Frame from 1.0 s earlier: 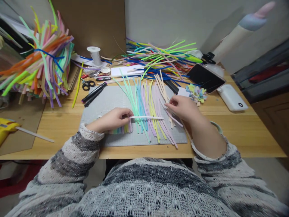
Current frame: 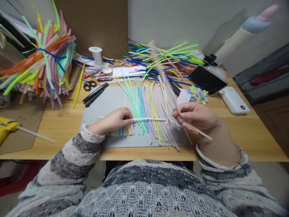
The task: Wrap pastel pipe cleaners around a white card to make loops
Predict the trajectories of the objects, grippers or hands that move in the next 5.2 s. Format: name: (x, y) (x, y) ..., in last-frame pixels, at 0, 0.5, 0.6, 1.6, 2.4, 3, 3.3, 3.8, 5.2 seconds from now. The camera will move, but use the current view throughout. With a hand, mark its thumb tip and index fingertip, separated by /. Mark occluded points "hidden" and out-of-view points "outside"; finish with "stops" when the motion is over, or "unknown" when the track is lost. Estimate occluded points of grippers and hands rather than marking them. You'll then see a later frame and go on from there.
white stem with pastel loops: (131, 124) (125, 116) (125, 116) (127, 111) (139, 115) (137, 116) (137, 116) (139, 120) (139, 122)
peach pipe cleaner: (175, 102) (153, 123) (157, 121) (156, 130) (174, 139) (168, 134) (170, 138) (176, 156) (175, 155)
left hand: (134, 121)/(132, 122) (129, 112)/(130, 108) (129, 112)/(130, 107) (131, 103)/(129, 105) (144, 109)/(142, 107) (141, 111)/(140, 111) (142, 111)/(141, 110) (144, 114)/(142, 114) (144, 116)/(142, 117)
right hand: (179, 116)/(173, 114) (157, 129)/(154, 130) (160, 127)/(155, 127) (152, 125)/(144, 118) (148, 113)/(150, 118) (158, 104)/(156, 107) (147, 113)/(148, 116) (143, 115)/(147, 117) (142, 118)/(145, 118)

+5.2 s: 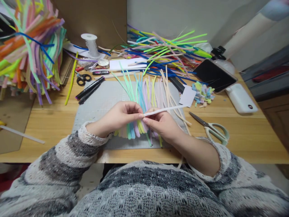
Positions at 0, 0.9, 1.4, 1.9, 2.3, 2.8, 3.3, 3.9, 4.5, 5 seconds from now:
white stem with pastel loops: (139, 124) (139, 125) (138, 149) (141, 127) (146, 106) (146, 106) (142, 112) (142, 109) (142, 109) (145, 110)
peach pipe cleaner: (180, 163) (181, 163) (196, 187) (154, 64) (155, 65) (159, 47) (125, 34) (135, 58) (124, 64) (83, 53)
left hand: (144, 117)/(142, 117) (144, 117)/(142, 118) (145, 138)/(139, 140) (136, 116)/(135, 121) (139, 106)/(143, 109) (145, 99)/(144, 96) (150, 104)/(140, 94) (150, 102)/(146, 100) (148, 100)/(144, 100) (149, 101)/(148, 102)
right hand: (143, 119)/(145, 119) (142, 119)/(146, 119) (146, 137)/(146, 135) (146, 84)/(153, 84) (147, 109)/(144, 105) (148, 103)/(145, 102) (146, 108)/(144, 105) (145, 100)/(145, 101) (145, 101)/(146, 103) (147, 99)/(150, 102)

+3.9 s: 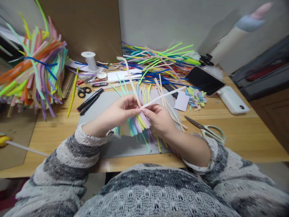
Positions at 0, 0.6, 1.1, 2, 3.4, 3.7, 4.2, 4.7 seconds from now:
white stem with pastel loops: (139, 118) (139, 118) (141, 118) (138, 119) (136, 117) (134, 116) (132, 116) (119, 112)
peach pipe cleaner: (129, 75) (120, 80) (85, 75) (150, 162) (159, 161) (159, 162) (166, 160) (158, 139)
left hand: (145, 111)/(141, 109) (143, 110)/(140, 110) (144, 110)/(143, 111) (146, 111)/(142, 110) (143, 108)/(139, 111) (140, 108)/(136, 110) (138, 107)/(134, 111) (125, 102)/(122, 105)
right hand: (141, 110)/(141, 110) (141, 110)/(142, 111) (142, 109)/(145, 111) (142, 111)/(143, 112) (140, 111)/(143, 109) (138, 116)/(140, 111) (140, 123)/(143, 123) (162, 129)/(158, 132)

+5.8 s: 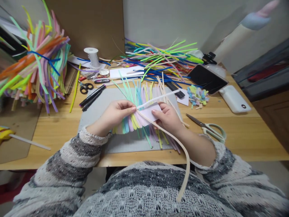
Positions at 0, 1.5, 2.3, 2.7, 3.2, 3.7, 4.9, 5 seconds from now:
small white card: (149, 115) (150, 116) (143, 100) (142, 100) (144, 103) (150, 144) (142, 103) (143, 102)
white stem with pastel loops: (133, 119) (135, 121) (128, 114) (127, 114) (127, 115) (132, 140) (128, 116) (128, 115)
peach pipe cleaner: (177, 140) (180, 144) (169, 143) (169, 143) (171, 141) (137, 139) (135, 111) (136, 111)
left hand: (139, 110)/(136, 111) (139, 115)/(138, 117) (133, 104)/(130, 107) (131, 103)/(129, 106) (131, 107)/(129, 109) (138, 135)/(137, 138) (133, 106)/(130, 109) (132, 105)/(130, 108)
right hand: (151, 110)/(150, 109) (150, 112)/(151, 111) (144, 120)/(147, 122) (144, 121)/(147, 122) (144, 124)/(146, 125) (142, 131)/(147, 131) (142, 117)/(138, 118) (143, 118)/(140, 118)

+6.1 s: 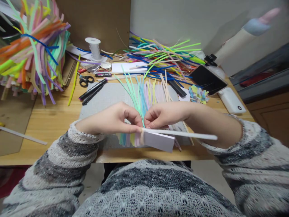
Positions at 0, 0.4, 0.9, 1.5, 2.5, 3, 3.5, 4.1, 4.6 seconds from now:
small white card: (158, 140) (151, 126) (151, 121) (151, 115) hidden hidden hidden hidden hidden
white stem with pastel loops: (137, 136) (138, 125) (138, 123) (136, 119) (142, 116) (141, 116) (144, 116) stops
peach pipe cleaner: (142, 136) (141, 121) (140, 119) (140, 116) (142, 116) (142, 115) (145, 116) stops
left hand: (141, 132)/(141, 133) (138, 123)/(138, 125) (138, 118)/(136, 121) (140, 113)/(137, 116) (140, 116)/(137, 118) (140, 116)/(137, 118) (144, 117)/(142, 117) (144, 117)/(143, 117) (145, 117)/(144, 117)
right hand: (149, 132)/(156, 133) (143, 119)/(147, 122) (143, 117)/(146, 121) (145, 121)/(142, 115) (145, 116)/(146, 118) (144, 116)/(145, 117) (146, 117)/(145, 118) (146, 118)/(149, 120) (147, 118)/(149, 121)

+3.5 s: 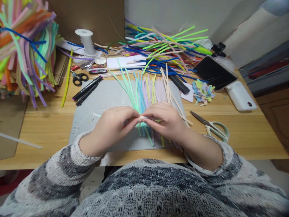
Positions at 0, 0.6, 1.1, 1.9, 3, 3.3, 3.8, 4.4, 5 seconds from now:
small white card: hidden hidden hidden hidden (166, 96) (168, 102) stops
white stem with pastel loops: (141, 119) (141, 118) (142, 118) (142, 117) (127, 111) (128, 110) (139, 119) stops
peach pipe cleaner: (142, 119) (141, 119) (142, 119) (142, 118) (133, 112) (134, 111) (140, 118) stops
left hand: (141, 120)/(138, 120) (141, 119)/(139, 119) (141, 119)/(141, 119) (142, 119)/(141, 117) (130, 105)/(129, 106) (130, 106)/(131, 105) (141, 118)/(141, 117) (140, 118)/(139, 121) (141, 119)/(141, 120)
right hand: (143, 120)/(142, 120) (143, 120)/(147, 122) (144, 120)/(146, 124) (145, 119)/(146, 122) (169, 91)/(168, 85) (165, 96)/(165, 92) (139, 121)/(139, 121) (140, 121)/(139, 122) (141, 122)/(140, 124)

